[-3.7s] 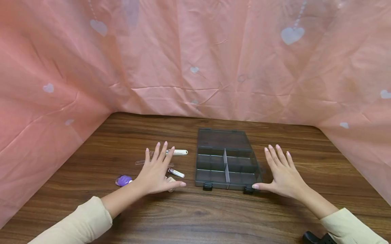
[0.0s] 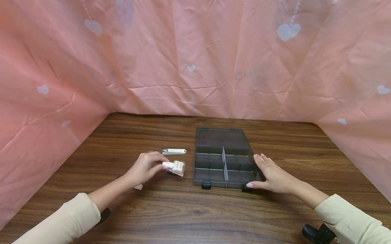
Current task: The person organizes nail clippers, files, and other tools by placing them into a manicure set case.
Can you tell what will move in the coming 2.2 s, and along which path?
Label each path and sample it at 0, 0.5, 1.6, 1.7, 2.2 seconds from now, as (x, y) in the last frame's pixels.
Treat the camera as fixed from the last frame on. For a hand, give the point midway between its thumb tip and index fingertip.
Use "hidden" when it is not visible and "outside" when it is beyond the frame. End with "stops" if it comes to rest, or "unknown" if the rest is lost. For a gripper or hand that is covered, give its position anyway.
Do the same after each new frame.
beige nail polish bottle: (175, 167) (187, 156) (211, 154) (211, 154) (214, 156)
left hand: (172, 165) (184, 155) (210, 151) (211, 152) (210, 156)

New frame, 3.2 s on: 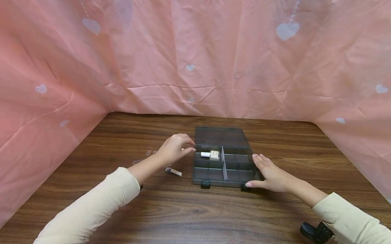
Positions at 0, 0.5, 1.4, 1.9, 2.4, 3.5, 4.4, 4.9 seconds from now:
purple nail polish bottle: hidden (131, 184) (131, 184) (126, 183) (126, 181) (130, 176) (154, 165) (171, 160)
left hand: (199, 148) (181, 153) (149, 171) (133, 179) (125, 183) (126, 178) (151, 167) (168, 162)

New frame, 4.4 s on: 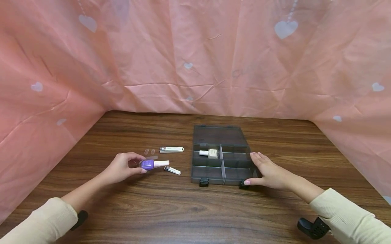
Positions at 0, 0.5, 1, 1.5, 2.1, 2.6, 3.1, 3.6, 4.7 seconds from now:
purple nail polish bottle: (153, 164) (170, 159) (191, 153) (205, 154) (206, 156) (206, 159) stops
left hand: (149, 166) (167, 160) (188, 153) (203, 152) (205, 153) (205, 153) (195, 154) (175, 166) (172, 169)

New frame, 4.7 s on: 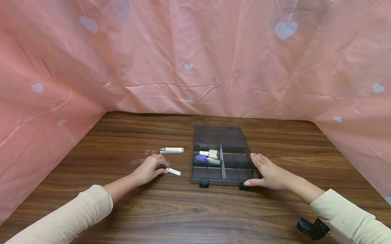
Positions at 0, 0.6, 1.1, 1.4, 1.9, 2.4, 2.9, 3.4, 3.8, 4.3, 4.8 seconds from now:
small nail clipper: (173, 171) (173, 171) (176, 165) (180, 162) (197, 161) (212, 169) stops
left hand: (172, 169) (172, 169) (174, 165) (179, 162) (195, 161) (211, 168) (210, 172) (209, 171) (208, 160) (185, 148) (174, 147)

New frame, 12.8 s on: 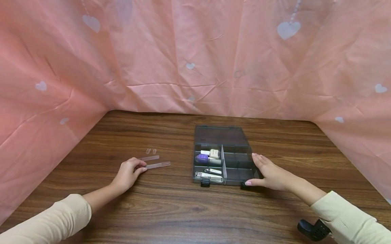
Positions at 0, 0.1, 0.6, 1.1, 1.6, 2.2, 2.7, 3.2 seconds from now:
clear glass nail file: (157, 165) (157, 165) (158, 161) (166, 153) (182, 153) (208, 157) (226, 161) (237, 166)
left hand: (150, 167) (150, 167) (151, 162) (158, 155) (174, 154) (200, 156) (218, 159) (231, 163)

